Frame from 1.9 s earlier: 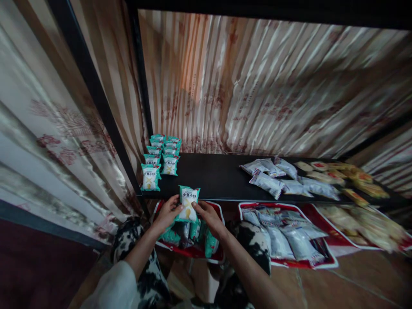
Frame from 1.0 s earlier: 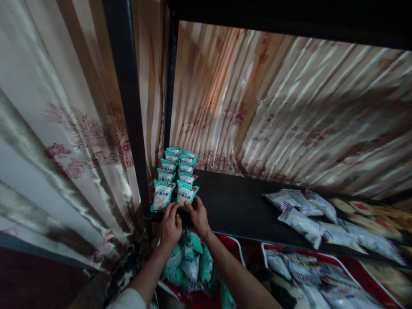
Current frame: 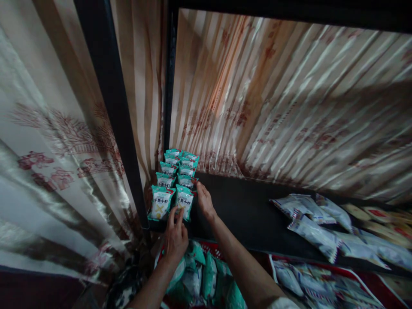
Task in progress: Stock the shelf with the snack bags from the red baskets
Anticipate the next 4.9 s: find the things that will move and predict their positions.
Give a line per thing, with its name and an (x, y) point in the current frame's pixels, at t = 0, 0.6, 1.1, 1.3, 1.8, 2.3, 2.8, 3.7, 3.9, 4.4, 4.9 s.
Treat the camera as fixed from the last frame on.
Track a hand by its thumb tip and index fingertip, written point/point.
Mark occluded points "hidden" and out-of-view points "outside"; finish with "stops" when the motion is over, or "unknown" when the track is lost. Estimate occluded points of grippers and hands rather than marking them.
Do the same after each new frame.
teal and white snack bag: hidden hidden hidden (182, 258) (200, 279) (209, 298) (221, 289) (208, 247) (206, 236) (198, 226) (219, 217)
left hand: (180, 225)/(184, 208) (180, 228)/(184, 212) (187, 274)/(191, 256) (177, 281)/(183, 257) (192, 274)/(192, 263) (194, 282)/(209, 286) (193, 275)/(198, 270) unknown
right hand: (198, 182)/(191, 181) (210, 202)/(207, 195) (217, 276)/(212, 272) (213, 281)/(208, 278) (216, 294)/(210, 283) (225, 297)/(219, 274) (234, 290)/(232, 267) (208, 255)/(211, 236) (206, 245)/(210, 227) (198, 233)/(204, 217) (219, 223)/(221, 213)

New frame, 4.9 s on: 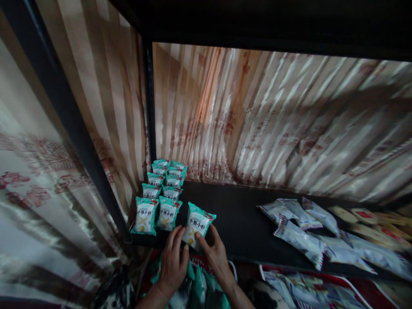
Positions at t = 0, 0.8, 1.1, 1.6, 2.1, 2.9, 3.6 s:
teal and white snack bag: (198, 226) (197, 179) (192, 176) (191, 178) stops
left hand: (185, 246)/(185, 230) (200, 192)/(197, 185) (196, 189)/(193, 184) (195, 191)/(192, 186) (196, 192)/(193, 187) outside outside/(198, 305)
right hand: (198, 233)/(203, 222) (198, 182)/(201, 178) (194, 178)/(196, 174) (193, 179)/(194, 177) (197, 181)/(198, 178) outside/(219, 301) outside

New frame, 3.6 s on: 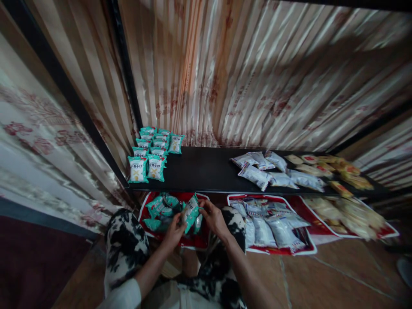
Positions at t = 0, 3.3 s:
teal and white snack bag: (190, 214) (176, 145)
left hand: (185, 222)/(182, 215) (180, 175)/(182, 173)
right hand: (201, 209)/(201, 210) (191, 166)/(190, 165)

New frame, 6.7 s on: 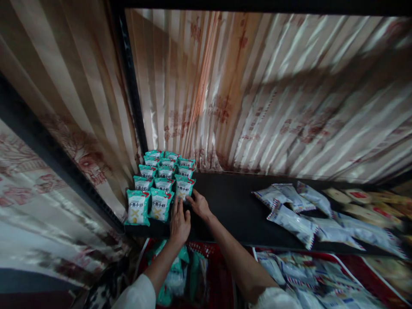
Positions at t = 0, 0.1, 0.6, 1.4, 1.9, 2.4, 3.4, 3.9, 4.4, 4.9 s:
teal and white snack bag: hidden hidden hidden (197, 282) (198, 270) (197, 274) (195, 278) (194, 221) (185, 203) (182, 200)
left hand: (186, 211)/(182, 198) (186, 211)/(182, 198) (185, 211)/(183, 196) (188, 266)/(197, 263) (190, 292)/(193, 281) (191, 289)/(190, 268) (189, 266)/(188, 244) (186, 246)/(184, 229) (184, 234)/(183, 217) (182, 232)/(181, 216)
right hand: (188, 196)/(188, 191) (188, 196)/(188, 190) (185, 194)/(187, 188) (201, 256)/(198, 254) (196, 283)/(198, 270) unknown

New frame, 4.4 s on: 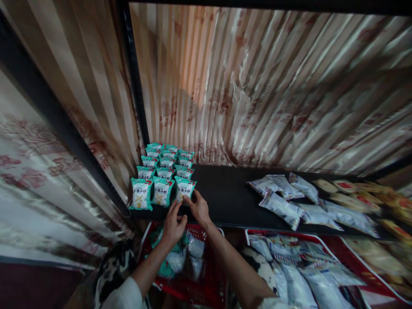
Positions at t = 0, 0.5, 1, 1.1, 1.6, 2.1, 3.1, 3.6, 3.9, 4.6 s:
teal and white snack bag: hidden hidden hidden hidden hidden (178, 233) (195, 258) (192, 243) (190, 242) (188, 244)
left hand: (184, 216)/(183, 203) (183, 214)/(181, 202) (184, 217)/(182, 202) (183, 219)/(183, 206) (174, 248)/(177, 237) (177, 234)/(176, 226) unknown
right hand: (186, 196)/(189, 190) (183, 193)/(186, 189) (184, 198)/(189, 190) (189, 201)/(192, 195) (188, 236)/(186, 234) (182, 236)/(180, 226) (201, 253)/(195, 245) (203, 241)/(198, 232) (204, 244)/(206, 221) (194, 263)/(195, 229)

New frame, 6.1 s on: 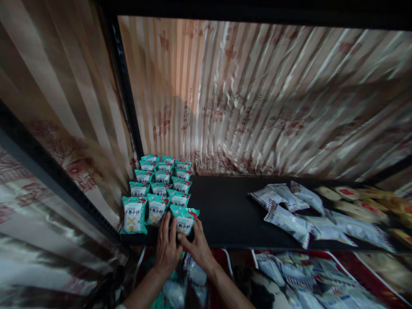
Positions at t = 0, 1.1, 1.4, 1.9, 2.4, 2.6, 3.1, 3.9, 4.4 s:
right hand: (182, 234)/(186, 217) (186, 183)/(186, 180) (188, 179)/(187, 178) (187, 180)/(187, 176) (186, 173)/(188, 176) (187, 172)/(188, 174) (188, 169)/(189, 172) (182, 180)/(184, 182) (187, 180)/(188, 180)

